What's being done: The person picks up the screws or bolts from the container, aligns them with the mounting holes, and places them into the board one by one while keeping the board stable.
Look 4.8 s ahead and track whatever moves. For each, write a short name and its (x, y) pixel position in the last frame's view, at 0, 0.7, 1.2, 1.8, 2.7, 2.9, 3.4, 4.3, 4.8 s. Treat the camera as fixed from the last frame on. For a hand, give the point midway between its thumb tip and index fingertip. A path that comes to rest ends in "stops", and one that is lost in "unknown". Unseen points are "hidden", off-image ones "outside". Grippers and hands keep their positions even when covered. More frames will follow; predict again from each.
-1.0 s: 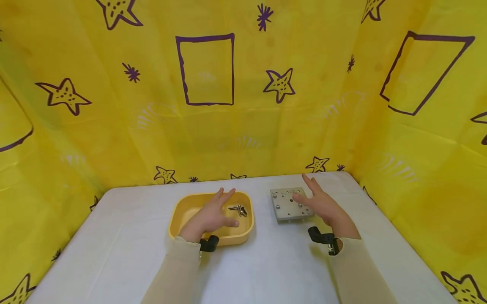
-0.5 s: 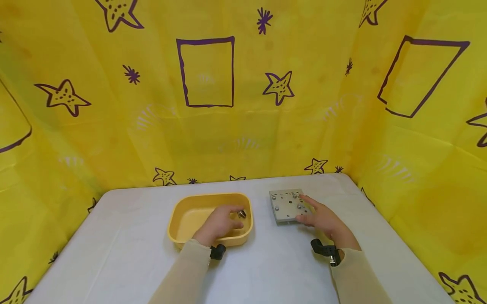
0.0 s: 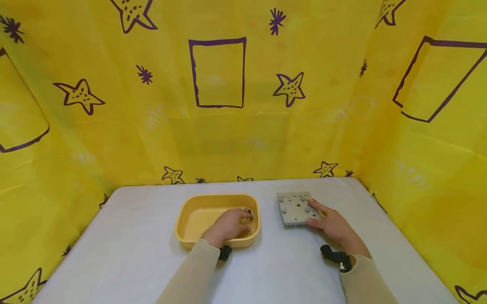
thick silver bolt: hidden hidden hidden (245, 213) (253, 206) (271, 206) (281, 208) (289, 209) (292, 202)
left hand: (249, 225) (249, 226) (243, 228) (244, 226) (256, 210) (272, 209) (288, 211) (294, 213) (295, 206)

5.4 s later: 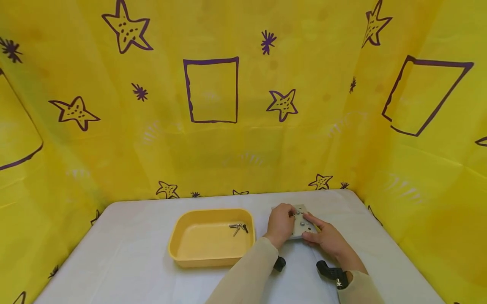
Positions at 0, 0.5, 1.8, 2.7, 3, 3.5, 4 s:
thin silver screw: (236, 232) (236, 232) (236, 232) (235, 230) (235, 230) (228, 221) (261, 218)
left hand: (293, 217) (293, 218) (233, 235) (236, 234) (232, 235) (230, 226) (268, 220)

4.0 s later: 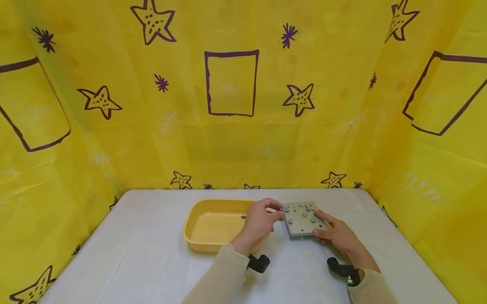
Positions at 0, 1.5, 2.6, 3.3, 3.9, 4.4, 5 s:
thin silver screw: (274, 211) (300, 223) (302, 230) stops
left hand: (282, 213) (304, 227) (263, 207) (260, 225) (256, 231) (252, 232) (252, 217)

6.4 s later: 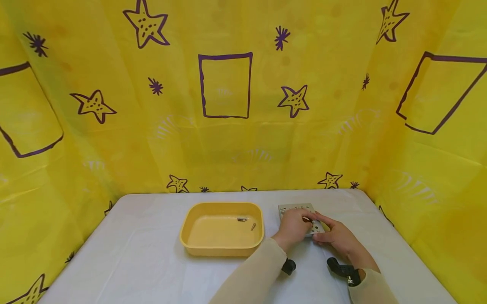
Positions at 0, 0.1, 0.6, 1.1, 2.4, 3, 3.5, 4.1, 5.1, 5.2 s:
black bolt: (307, 220) (307, 219) (313, 221) (315, 223) (316, 229) stops
small silver screw: (253, 226) (253, 226) (253, 226) (253, 226) (253, 226) (253, 226) (252, 227) (246, 226) (260, 201) (267, 200)
left hand: (312, 223) (313, 223) (316, 222) (319, 224) (252, 225) (252, 231) (251, 231) (245, 231) (266, 203) (272, 201)

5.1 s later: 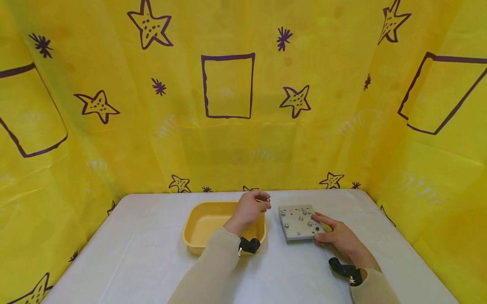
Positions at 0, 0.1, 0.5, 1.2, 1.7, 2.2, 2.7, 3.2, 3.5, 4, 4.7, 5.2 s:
small silver screw: (263, 201) (269, 199) (280, 203) (283, 206) stops
silver screw: (243, 220) (243, 220) (243, 220) (243, 220) hidden hidden hidden (242, 221) (238, 214) (257, 201) (288, 205) (291, 208)
left hand: (268, 203) (274, 201) (284, 204) (283, 206) (277, 198) (240, 212) (243, 225) (239, 229) (240, 220) (264, 202) (289, 206) (290, 209)

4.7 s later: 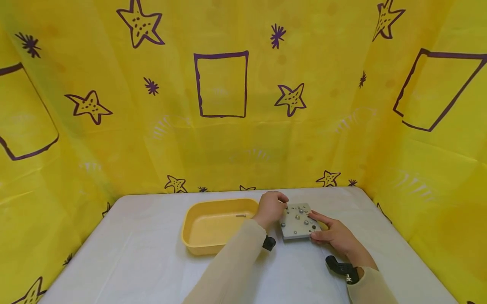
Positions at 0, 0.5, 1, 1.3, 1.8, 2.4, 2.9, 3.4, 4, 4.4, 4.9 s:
silver screw: (241, 215) (241, 215) (241, 215) (241, 215) hidden hidden (243, 218) (243, 221) (238, 213) (241, 201) (277, 197)
left hand: (285, 205) (286, 208) (287, 209) (287, 209) (258, 198) (245, 225) (240, 222) (239, 225) (238, 219) (246, 203) (282, 198)

